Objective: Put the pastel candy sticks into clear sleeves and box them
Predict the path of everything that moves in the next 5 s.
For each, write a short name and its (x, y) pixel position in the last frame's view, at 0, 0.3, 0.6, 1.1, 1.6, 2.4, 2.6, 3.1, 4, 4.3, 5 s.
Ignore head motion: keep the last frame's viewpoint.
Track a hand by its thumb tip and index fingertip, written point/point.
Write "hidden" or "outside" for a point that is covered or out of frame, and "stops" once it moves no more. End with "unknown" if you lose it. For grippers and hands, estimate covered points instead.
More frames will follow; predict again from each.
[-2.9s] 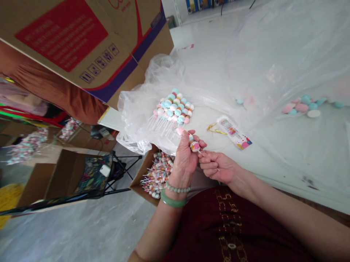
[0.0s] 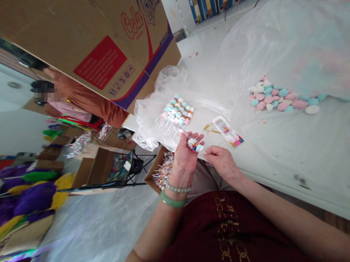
pastel marshmallow candy stick: (192, 143) (195, 142) (197, 136) (196, 138) (195, 138) (198, 135) (199, 136) (198, 136) (191, 145) stops
clear printed candy sleeve: (186, 138) (189, 137) (193, 130) (192, 133) (190, 135) (194, 131) (195, 131) (194, 131) (185, 139) (185, 140) (189, 140)
left hand: (185, 132)/(192, 134) (188, 132)/(195, 134) (206, 138)/(207, 138) (194, 131)/(198, 131) (188, 131)/(187, 133) (199, 146)/(201, 144) (199, 145)/(201, 147) (198, 142)/(193, 138) (181, 133)/(186, 135) (184, 134)/(185, 136) (188, 135)/(191, 138)
right hand: (204, 156)/(206, 160) (208, 154)/(206, 159) (205, 150)/(205, 155) (204, 150)/(205, 153) (206, 148)/(207, 152) (207, 149)/(207, 152) (207, 149)/(207, 153) (211, 151)/(208, 155) (205, 156)/(205, 161) (205, 156)/(205, 162) (204, 155)/(200, 147)

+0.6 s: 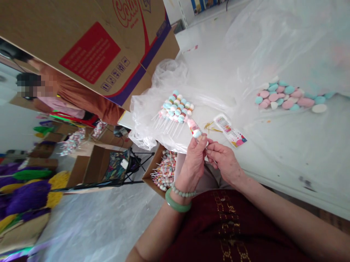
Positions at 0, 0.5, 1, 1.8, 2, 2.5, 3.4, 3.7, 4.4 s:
pastel marshmallow candy stick: (197, 135) (197, 138) (195, 138) (199, 135) (200, 135) (199, 135) (191, 144) stops
clear printed candy sleeve: (194, 129) (192, 133) (190, 134) (195, 130) (195, 130) (195, 131) (185, 138) (185, 140) (189, 140)
left hand: (208, 138)/(208, 137) (195, 130)/(199, 130) (189, 130)/(187, 133) (200, 145)/(202, 143) (200, 145)/(202, 146) (200, 142)/(194, 138) (181, 132)/(185, 134) (184, 134)/(185, 135) (189, 135)/(192, 138)
right hand: (206, 151)/(206, 156) (206, 151)/(206, 154) (207, 149)/(208, 152) (208, 149)/(209, 152) (208, 149)/(208, 153) (212, 152)/(210, 155) (206, 156)/(207, 162) (206, 156)/(206, 162) (205, 155)/(200, 147)

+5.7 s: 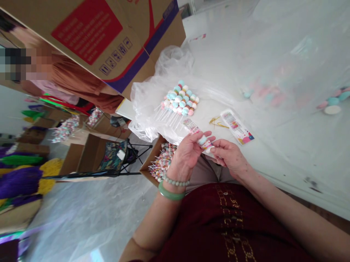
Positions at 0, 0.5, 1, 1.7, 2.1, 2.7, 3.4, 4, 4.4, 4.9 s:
pastel marshmallow candy stick: (203, 140) (206, 140) (203, 139) (204, 139) (205, 140) (206, 136) (201, 135) (200, 131) (195, 135) (194, 135)
clear printed candy sleeve: (197, 135) (200, 135) (197, 135) (199, 134) (200, 136) (202, 132) (197, 131) (195, 127) (191, 133) (189, 132)
left hand: (204, 133)/(203, 132) (204, 131)/(207, 133) (201, 130)/(203, 133) (205, 132)/(203, 135) (206, 131)/(206, 135) (217, 137)/(214, 136) (206, 132)/(204, 134) (201, 130)/(203, 129) (188, 123)/(193, 127) (189, 125)/(196, 127)
right hand: (210, 149)/(212, 151) (213, 145)/(216, 149) (212, 149)/(213, 147) (215, 143)/(216, 150) (213, 145)/(216, 150) (217, 143)/(220, 150) (215, 148)/(215, 150) (212, 146)/(210, 148) (212, 149)/(211, 153) (205, 149)/(210, 152)

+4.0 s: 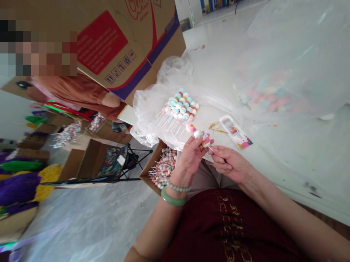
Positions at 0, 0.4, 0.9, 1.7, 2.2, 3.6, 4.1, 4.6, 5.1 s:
pastel marshmallow candy stick: (200, 136) (195, 141) (194, 141) (188, 145) (183, 142) (183, 148) (184, 145) (188, 151) (192, 156)
clear printed candy sleeve: (196, 132) (191, 138) (190, 137) (184, 141) (179, 139) (177, 144) (178, 141) (183, 145) (190, 150)
left hand: (202, 135)/(203, 135) (188, 129)/(194, 133) (189, 130)/(197, 132) (179, 131)/(185, 132) (180, 133)/(184, 134) (178, 136)/(187, 138) (177, 137)/(181, 137) (186, 139)/(188, 141) (195, 143)/(195, 147)
right hand: (212, 151)/(210, 153) (212, 154)/(212, 158) (206, 154)/(210, 156) (201, 158)/(204, 160) (197, 154)/(197, 158) (193, 157)/(196, 159) (196, 156)/(199, 162) (196, 155)/(194, 155) (198, 163)/(199, 165)

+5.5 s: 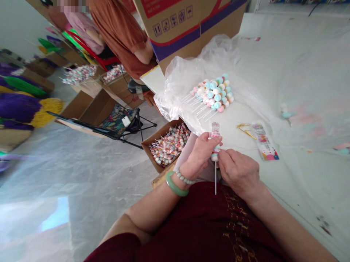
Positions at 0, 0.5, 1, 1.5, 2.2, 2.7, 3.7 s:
pastel marshmallow candy stick: (215, 148) (213, 152) (220, 150) (221, 155) (213, 124) (213, 130) hidden
clear printed candy sleeve: (215, 140) (213, 143) (221, 145) (222, 152) (211, 120) (210, 127) hidden
left hand: (223, 138)/(218, 141) (219, 141)/(217, 144) (218, 168)/(222, 154) (222, 183)/(223, 175) (219, 144)/(216, 140) (213, 145)/(213, 150) unknown
right hand: (221, 157)/(222, 160) (221, 160)/(221, 169) (225, 165)/(225, 173) (223, 174)/(223, 183) (224, 152)/(220, 156) (221, 154)/(219, 161) unknown

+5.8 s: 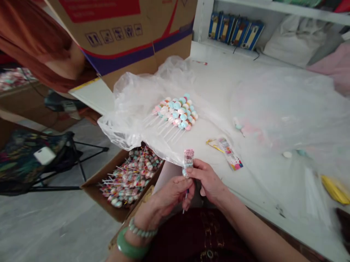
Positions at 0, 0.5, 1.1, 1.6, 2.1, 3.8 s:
pastel marshmallow candy stick: (188, 167) (194, 153) (193, 148) (197, 148) (199, 148) (218, 177)
clear printed candy sleeve: (188, 162) (196, 150) (195, 144) (198, 144) (200, 144) (223, 176)
left hand: (196, 178)/(194, 193) (191, 161)/(188, 170) (192, 155)/(191, 161) (196, 155)/(195, 161) (197, 155)/(195, 162) (206, 177)/(198, 187)
right hand: (187, 170)/(187, 171) (216, 151)/(215, 151) (223, 147)/(221, 149) (221, 148)/(219, 147) (225, 149)/(222, 150) (202, 176)/(204, 185)

